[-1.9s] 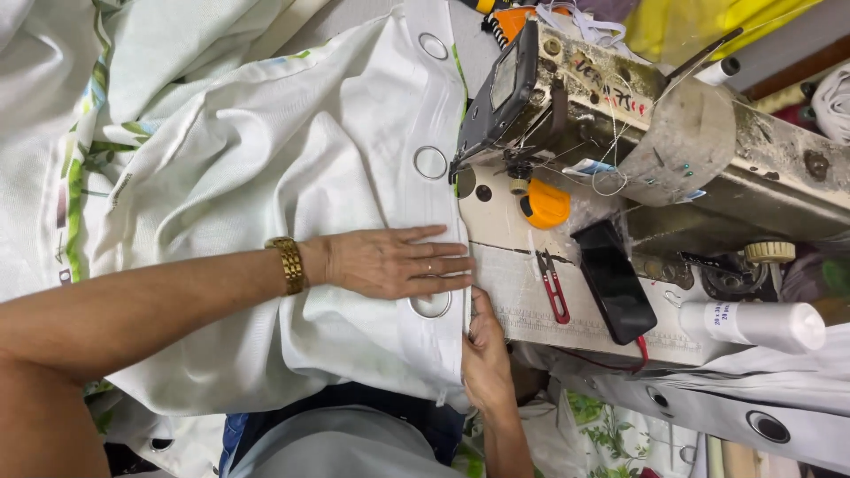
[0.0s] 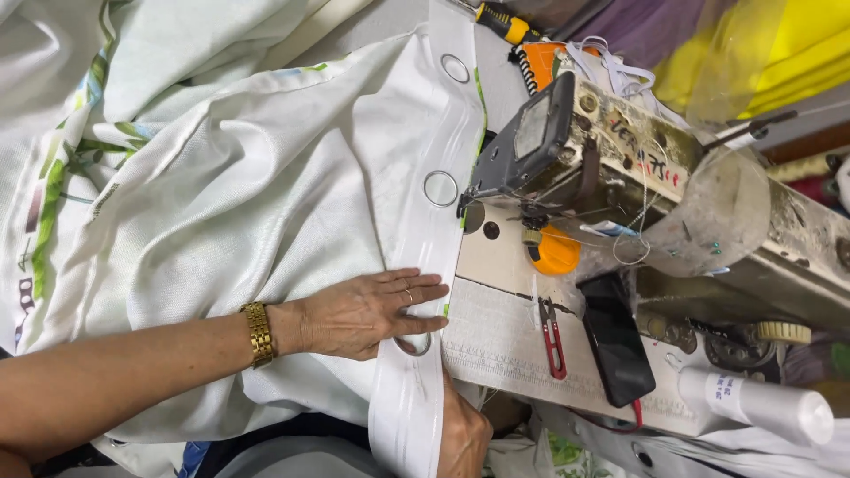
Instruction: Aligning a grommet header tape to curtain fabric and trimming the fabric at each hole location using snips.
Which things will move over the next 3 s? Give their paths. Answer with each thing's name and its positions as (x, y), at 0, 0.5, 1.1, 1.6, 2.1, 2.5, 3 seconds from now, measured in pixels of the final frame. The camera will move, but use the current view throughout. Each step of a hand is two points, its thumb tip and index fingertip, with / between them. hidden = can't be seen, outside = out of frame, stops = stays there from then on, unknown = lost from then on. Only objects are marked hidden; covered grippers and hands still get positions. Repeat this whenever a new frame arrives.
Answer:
white curtain fabric with green leaf print: (259, 206) (254, 206) (259, 201) (245, 185) (223, 194) (228, 193) (223, 215)
white header tape with metal grommets: (428, 246) (426, 229) (427, 209) (429, 239) (416, 267) (419, 275) (421, 275)
left hand: (416, 349)/(444, 326) (405, 311)/(446, 299) (407, 273)/(448, 266) (398, 249)/(455, 241) (316, 255)/(343, 185) (195, 229)/(255, 261) (395, 297)/(452, 316)

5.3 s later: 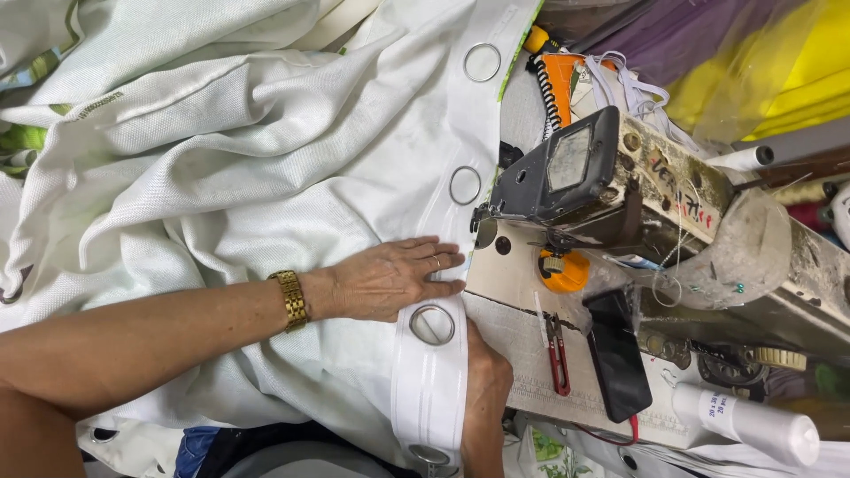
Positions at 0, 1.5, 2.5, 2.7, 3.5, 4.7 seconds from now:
white curtain fabric with green leaf print: (252, 193) (234, 174) (260, 203) (260, 210) (253, 200) (251, 181)
white header tape with metal grommets: (442, 239) (451, 259) (435, 327) (429, 320) (426, 295) (431, 266)
left hand: (433, 300)/(456, 289) (333, 264)/(370, 204) (430, 360)/(451, 294) (411, 334)/(441, 284) (398, 351)/(451, 332) (413, 326)/(447, 315)
right hand: (452, 449)/(456, 424) (467, 274)/(475, 254) (437, 383)/(463, 347) (446, 372)/(445, 353) (425, 398)/(448, 360) (440, 379)/(445, 342)

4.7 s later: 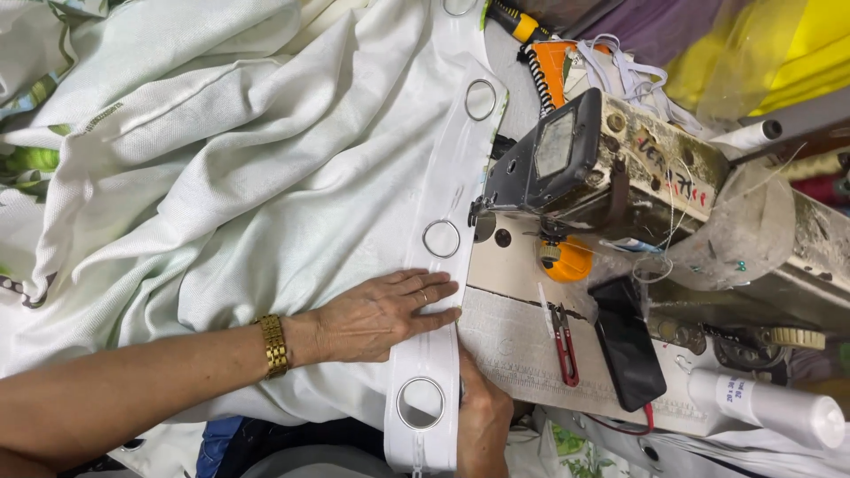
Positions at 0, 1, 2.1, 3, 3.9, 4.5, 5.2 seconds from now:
white curtain fabric with green leaf print: (252, 193) (248, 192) (248, 201) (270, 219) (248, 231) (241, 208) (246, 206)
white header tape with metal grommets: (436, 266) (442, 246) (439, 282) (448, 313) (434, 316) (441, 280) (445, 267)
left hand: (420, 327)/(453, 314) (421, 261)/(466, 249) (336, 267)/(370, 215) (462, 408)/(496, 315) (407, 376)/(463, 358) (415, 376)/(462, 357) (423, 332)/(467, 314)
right hand: (452, 378)/(454, 340) (470, 309)/(464, 279) (452, 291)/(488, 259) (433, 416)/(477, 367) (457, 417)/(454, 387) (458, 414)/(454, 398) (467, 366)/(464, 359)

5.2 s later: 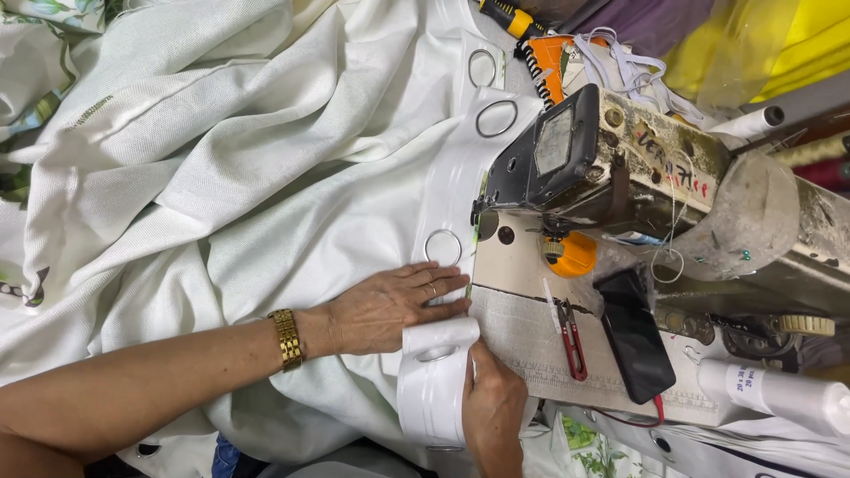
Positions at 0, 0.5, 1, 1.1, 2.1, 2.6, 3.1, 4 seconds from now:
white curtain fabric with green leaf print: (246, 206) (256, 206) (260, 198) (264, 195) (280, 175) (274, 181) (256, 231) (263, 229)
white header tape with metal grommets: (444, 259) (447, 245) (447, 249) (448, 250) (463, 263) (460, 259) (465, 286) (451, 298)
left hand: (424, 324)/(467, 304) (419, 281)/(472, 268) (424, 248)/(478, 240) (454, 257)/(469, 236) (397, 253)/(499, 267) (452, 304)/(522, 329) (446, 350)/(510, 337) (453, 384)/(483, 333)
right hand: (469, 357)/(466, 349) (477, 316)/(471, 309) (481, 286)/(473, 277) (481, 274)/(475, 271) (666, 305)/(674, 291) (772, 377)/(791, 389) outside/(748, 452) (467, 403)/(487, 359)

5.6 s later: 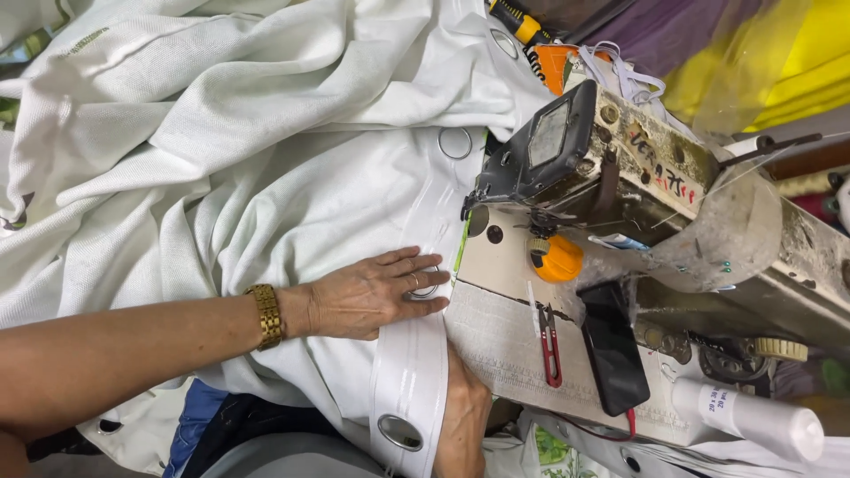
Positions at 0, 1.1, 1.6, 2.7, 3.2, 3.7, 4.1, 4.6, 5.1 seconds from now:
white curtain fabric with green leaf print: (246, 186) (249, 180) (234, 190) (248, 203) (250, 184) (250, 192) (252, 182) (251, 181) (212, 200)
white header tape with metal grommets: (425, 252) (430, 251) (426, 275) (427, 284) (428, 266) (426, 250) (428, 253) (432, 260) (427, 283)
left hand: (409, 309)/(440, 305) (423, 246)/(452, 249) (429, 334)/(470, 306) (431, 343)/(447, 311) (424, 352)/(443, 323) (425, 323)/(446, 296) (399, 273)/(453, 260) (414, 247)/(461, 237) (336, 286)/(353, 224)
right hand: (402, 477)/(442, 432) (453, 292)/(457, 260) (421, 374)/(451, 334) unknown

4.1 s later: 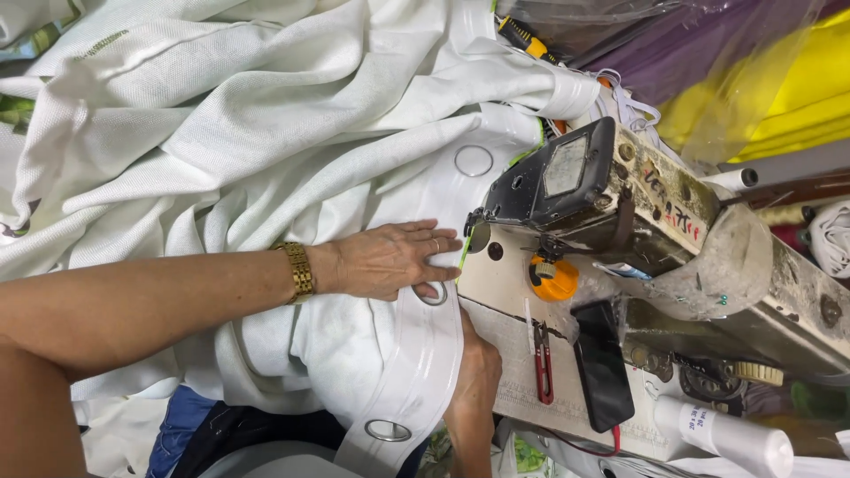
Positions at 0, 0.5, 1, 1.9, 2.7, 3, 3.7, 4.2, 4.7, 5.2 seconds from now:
white curtain fabric with green leaf print: (259, 186) (258, 184) (222, 204) (253, 227) (249, 223) (253, 207) (251, 212) (246, 210) (246, 215) (237, 239)
white header tape with metal grommets: (433, 266) (437, 273) (432, 296) (434, 301) (427, 308) (429, 291) (433, 265) (439, 256) (442, 263) (439, 264)
left hand: (403, 283)/(458, 273) (419, 258)/(467, 251) (344, 297)/(365, 235) (424, 333)/(447, 298) (423, 364)/(444, 338) (419, 364)/(440, 339) (404, 306)/(452, 297) (423, 295)/(458, 278) (441, 291)/(463, 268) (399, 362)/(406, 286)
right hand: (441, 336)/(446, 301) (457, 314)/(457, 283) (448, 295)/(461, 277) (438, 408)/(459, 372) (423, 410)/(438, 403) (421, 406)/(442, 381) (434, 368)/(442, 327) (444, 346)/(446, 316) (461, 364)/(477, 324) (450, 408)/(470, 343)

